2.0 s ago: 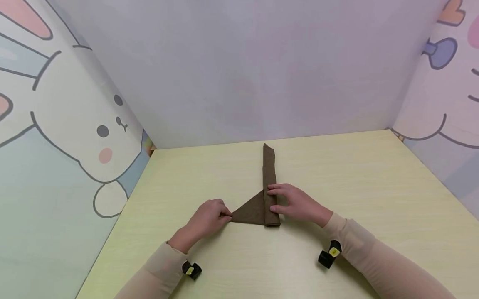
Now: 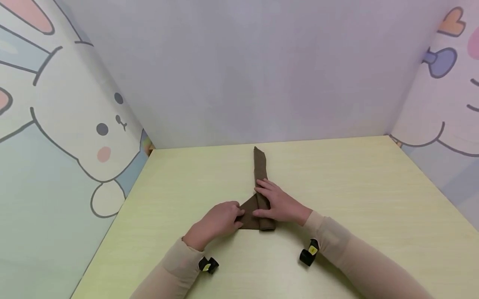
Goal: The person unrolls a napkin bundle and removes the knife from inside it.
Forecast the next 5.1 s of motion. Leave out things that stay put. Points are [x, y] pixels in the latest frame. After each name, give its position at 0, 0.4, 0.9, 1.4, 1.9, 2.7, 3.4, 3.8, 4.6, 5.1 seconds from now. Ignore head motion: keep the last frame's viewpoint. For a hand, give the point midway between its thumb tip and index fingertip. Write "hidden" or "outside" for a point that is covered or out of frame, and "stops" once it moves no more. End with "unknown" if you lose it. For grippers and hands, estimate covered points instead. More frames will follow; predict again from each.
left hand: [243, 221] [239, 222] [239, 222] [239, 222] [238, 222] [236, 222] [249, 213] [253, 214] [251, 215] [249, 215]

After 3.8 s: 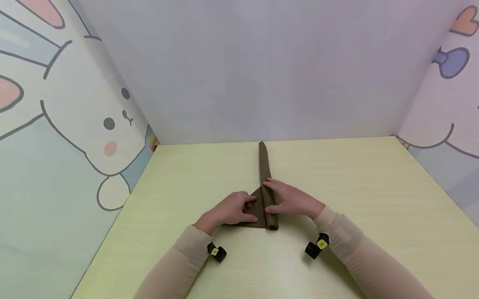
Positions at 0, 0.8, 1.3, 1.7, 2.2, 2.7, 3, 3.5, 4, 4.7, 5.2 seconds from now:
left hand: [257, 211] [256, 212] [253, 213] [251, 214] [249, 214] [247, 215] [249, 212] [255, 213] unknown
right hand: [266, 197] [268, 197] [270, 197] [271, 197] [272, 198] [273, 199] [269, 194] [258, 197] stops

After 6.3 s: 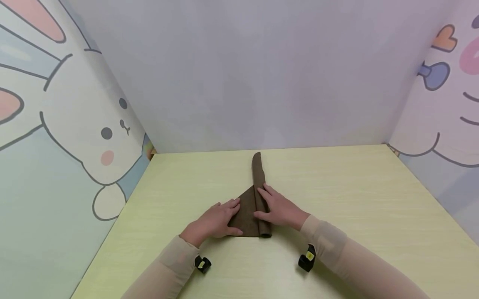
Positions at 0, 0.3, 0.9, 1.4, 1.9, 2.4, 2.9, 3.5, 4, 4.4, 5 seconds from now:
right hand: [257, 202] [258, 202] [261, 201] [266, 201] [268, 202] [271, 202] [264, 201] [254, 203] stops

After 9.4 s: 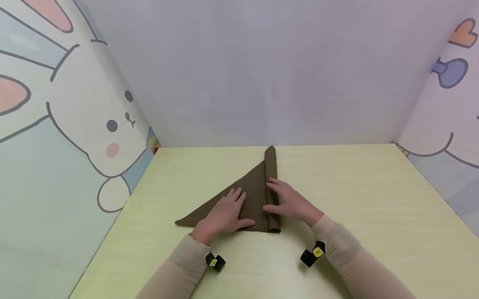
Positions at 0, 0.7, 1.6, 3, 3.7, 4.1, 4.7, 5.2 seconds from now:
right hand: [266, 197] [263, 201] [264, 200] [269, 199] [272, 199] [273, 199] stops

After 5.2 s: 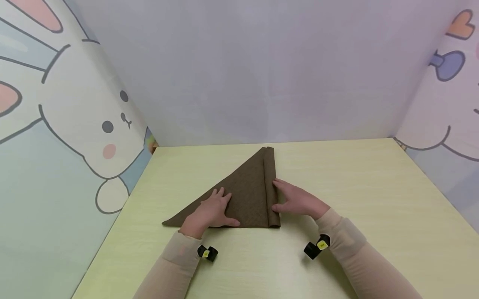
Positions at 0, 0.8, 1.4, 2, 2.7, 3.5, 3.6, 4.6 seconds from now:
right hand: [274, 195] [261, 203] unknown

